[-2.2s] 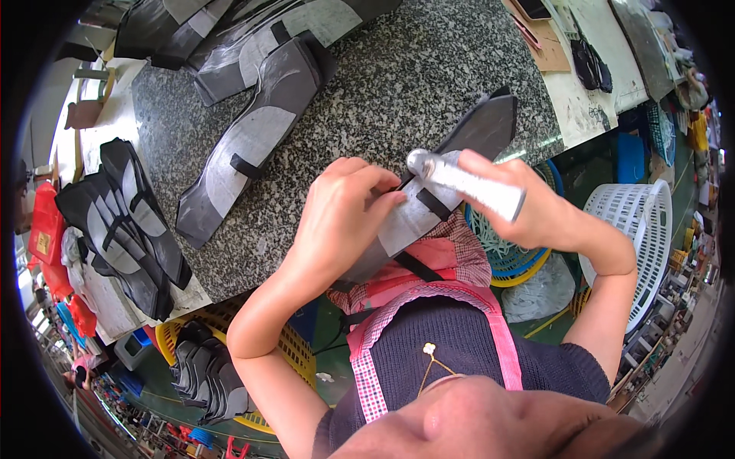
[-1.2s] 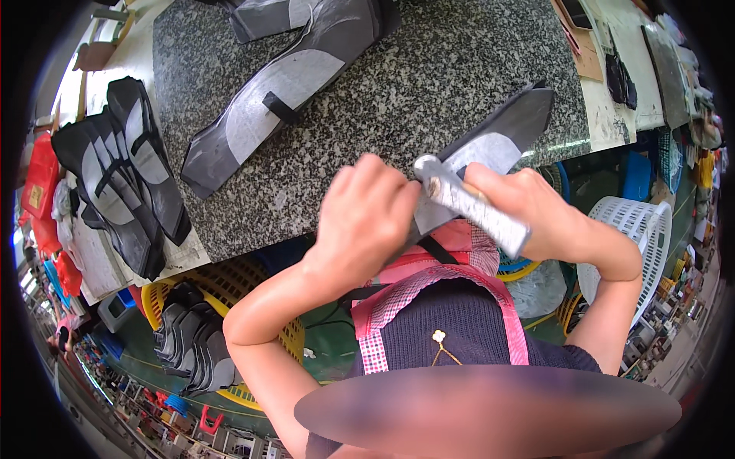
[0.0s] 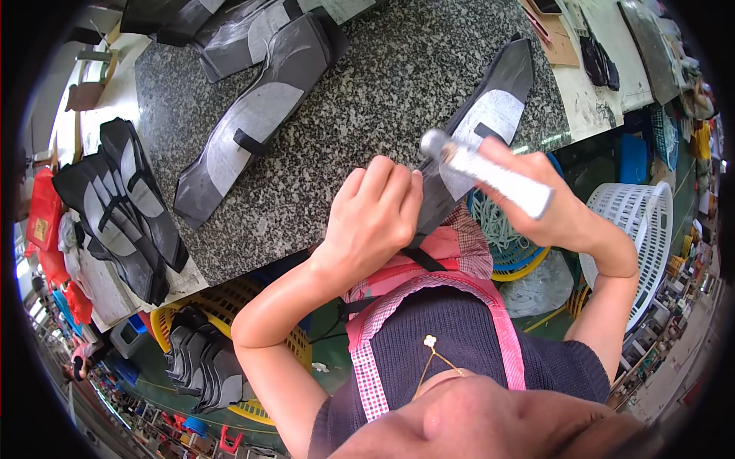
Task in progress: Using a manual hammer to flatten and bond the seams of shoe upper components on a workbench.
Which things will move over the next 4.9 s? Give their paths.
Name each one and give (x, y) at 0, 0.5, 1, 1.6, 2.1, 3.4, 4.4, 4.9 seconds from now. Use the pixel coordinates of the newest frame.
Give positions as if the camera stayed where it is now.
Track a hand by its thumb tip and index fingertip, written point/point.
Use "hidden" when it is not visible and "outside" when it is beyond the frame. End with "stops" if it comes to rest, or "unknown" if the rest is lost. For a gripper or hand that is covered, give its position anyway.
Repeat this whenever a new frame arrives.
metal hammer with wooden handle: (485, 172) (464, 197) (454, 205) (453, 196) (437, 214) (535, 100) (405, 107) (441, 105)
black and grey shoe upper: (477, 143) (469, 145) (470, 143) (470, 142) (468, 142) (106, 226) stops
black and grey shoe upper: (247, 129) (247, 129) (247, 129) (247, 129) (247, 129) (403, 231) (364, 222) (362, 220)
left hand: (403, 204)/(412, 176) (388, 209)/(394, 189) (391, 215)/(386, 202) (388, 218)/(383, 203) (428, 237)/(434, 209) (435, 196)/(421, 179) (413, 219)/(414, 181) (417, 216)/(421, 185)
right hand: (490, 192)/(484, 167) (472, 214)/(468, 188) (469, 216)/(458, 188) (458, 215)/(449, 188) (453, 220)/(438, 195) (513, 144)/(505, 125) (419, 125)/(427, 97) (435, 131)/(439, 104)

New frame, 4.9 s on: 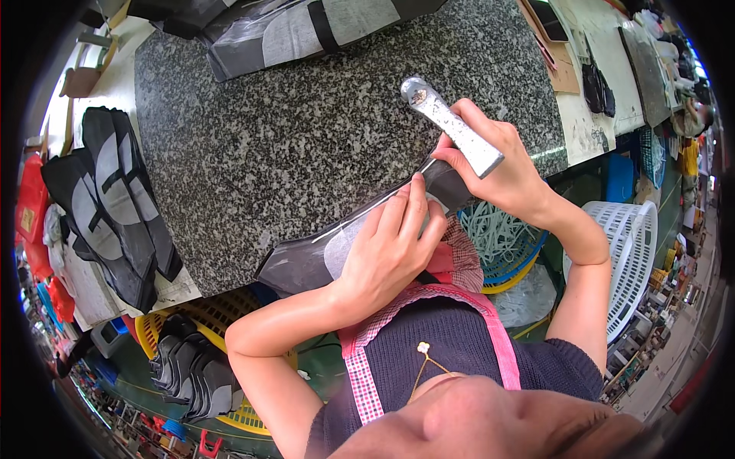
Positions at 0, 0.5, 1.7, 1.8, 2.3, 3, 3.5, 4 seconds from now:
metal hammer with wooden handle: (451, 126) (505, 126) (500, 214) (499, 212) (515, 178) (506, 188) (475, 214) (473, 204)
black and grey shoe upper: (362, 233) (354, 221) (370, 243) (369, 243) (373, 246) (371, 240) (378, 247) (382, 249)
left hand: (419, 232)/(425, 203) (413, 229)/(428, 197) (423, 178)/(428, 165) (420, 179)/(424, 166) (414, 199)/(428, 182) (407, 206)/(424, 187) (402, 214)/(404, 203) (379, 236)/(389, 221)
right hand: (443, 151)/(449, 124) (492, 151)/(498, 136) (501, 233)/(499, 211) (502, 230)/(499, 210) (513, 200)/(508, 178) (491, 212)/(485, 185) (476, 230)/(471, 199) (475, 227)/(469, 199)

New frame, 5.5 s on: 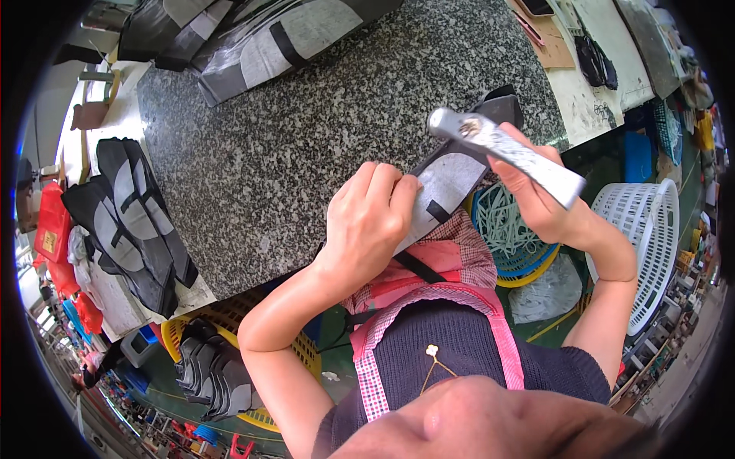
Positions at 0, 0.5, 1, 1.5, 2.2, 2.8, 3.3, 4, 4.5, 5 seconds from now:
metal hammer with wooden handle: (505, 151) (458, 209) (444, 203) (514, 145) (495, 178) (466, 197) (462, 209) (439, 217) (491, 134) (557, 61)
black and grey shoe upper: (434, 197) (429, 207) (417, 216) (458, 179) (469, 166) (455, 174) (442, 179) (452, 174) (392, 234) (124, 254)
left hand: (410, 194)/(412, 181) (397, 221)/(396, 202) (384, 236)/(381, 228) (426, 193)/(426, 181) (408, 218)/(411, 196) (388, 230)/(388, 210) (388, 228)/(380, 222) (415, 250)/(417, 225) (391, 216)/(404, 178) (166, 226)/(153, 215)
right hand: (493, 183)/(485, 157) (469, 217)/(456, 196) (462, 227)/(442, 202) (497, 181)/(489, 155) (487, 206)/(482, 172) (474, 221)/(461, 194) (462, 234)/(450, 211) (447, 226)/(437, 206) (512, 165)/(483, 164) (573, 69)/(542, 69)

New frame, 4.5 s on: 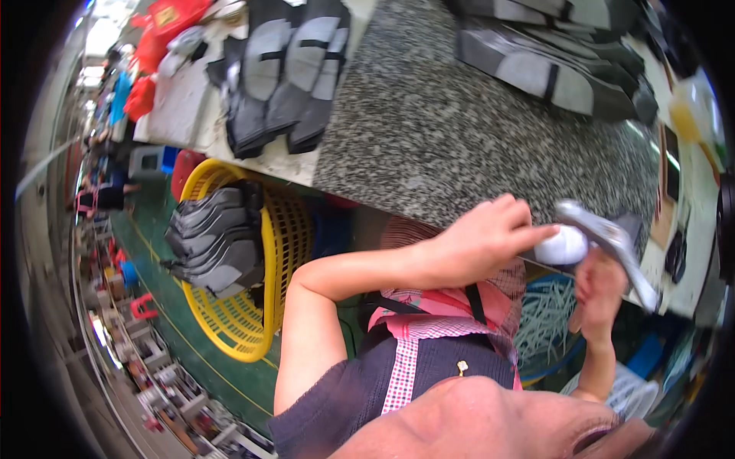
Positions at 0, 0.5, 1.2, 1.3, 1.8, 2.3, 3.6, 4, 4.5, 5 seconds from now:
metal hammer with wooden handle: (606, 243) (663, 233) (628, 86) (630, 85) (651, 106) (591, 276) (606, 275) (578, 271) (585, 269) (572, 281)
black and grey shoe upper: (563, 243) (269, 70) (268, 56) stops
black and grey shoe upper: (549, 80) (549, 80) (552, 87) (549, 105) (446, 125) (497, 246) (504, 252) (494, 252) stops
left hand: (512, 242)/(548, 224) (318, 90)/(317, 72) (588, 101)/(583, 83) (562, 93)/(566, 84) (420, 91)/(438, 64) (550, 236)/(564, 225) (542, 242)/(555, 235) (537, 240)/(548, 232) (517, 242)/(531, 238) (502, 242)/(515, 241)
right hand: (607, 270)/(585, 259) (669, 244)/(651, 231) (634, 92)/(625, 105) (634, 90)/(624, 104) (647, 109)/(635, 115) (587, 286)/(586, 276) (594, 282)/(597, 266) (575, 283)/(583, 271) (577, 279)/(583, 267) (558, 289)/(568, 269)

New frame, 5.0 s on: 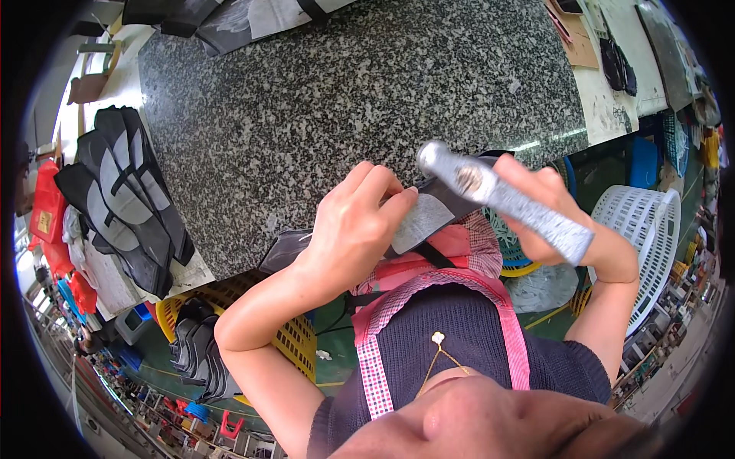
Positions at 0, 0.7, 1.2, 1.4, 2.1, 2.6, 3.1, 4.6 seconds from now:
metal hammer with wooden handle: (503, 197) (528, 133) (496, 172) (502, 150) (471, 179) (460, 198) (498, 178) (458, 206)
black and grey shoe upper: (396, 227) (447, 180) (440, 189) (435, 191) (430, 205) (420, 209) (477, 156) (471, 153)
left hand: (399, 206)/(410, 197) (427, 172)/(430, 151) (419, 178)/(430, 154) (401, 187)/(412, 171) (385, 218)/(392, 196) (372, 230)/(375, 213) (425, 185)/(422, 170) (388, 206)/(379, 201)
right hand: (491, 216)/(488, 188) (528, 157)/(525, 134) (507, 184)/(507, 161) (504, 175)/(501, 152) (474, 216)/(458, 178) (455, 213)/(450, 186) (502, 185)/(492, 169) (477, 210)/(460, 196)

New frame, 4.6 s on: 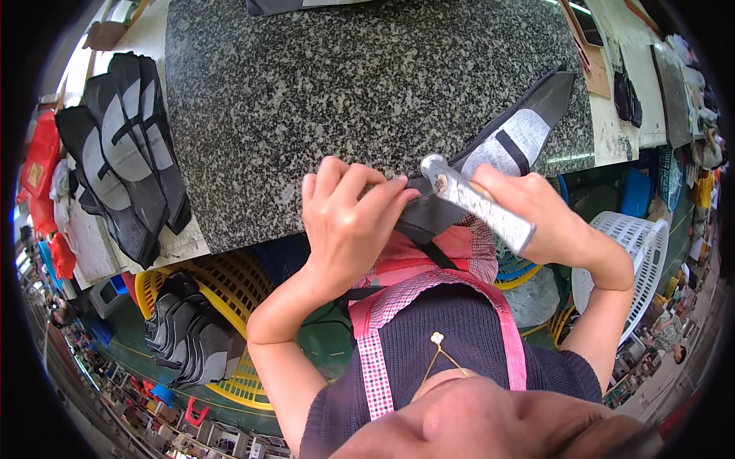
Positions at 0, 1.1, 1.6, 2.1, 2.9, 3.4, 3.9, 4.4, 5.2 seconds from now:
metal hammer with wooden handle: (477, 203) (467, 207) (483, 157) (605, 75) outside outside (586, 12) (533, 185) (558, 166)
black and grey shoe upper: (502, 151) (498, 156) (487, 154) (111, 174) (110, 157) stops
black and grey shoe upper: (310, 3) (310, 3) (310, 3) (310, 3) outside (120, 69) (352, 186) (397, 202) (404, 205)
left hand: (406, 196)/(399, 189) (410, 220)/(415, 202) (444, 209)/(458, 183) (151, 185)/(139, 168) outside (79, 122)/(112, 40) (414, 204)/(415, 146) (464, 156)/(468, 131) (459, 152)/(468, 144)
right hand: (493, 209)/(480, 193) (473, 216)/(468, 190) (489, 183)/(479, 164) (615, 87)/(585, 85) outside outside (591, 26)/(551, 37) (531, 206)/(526, 176) (552, 183)/(548, 170)

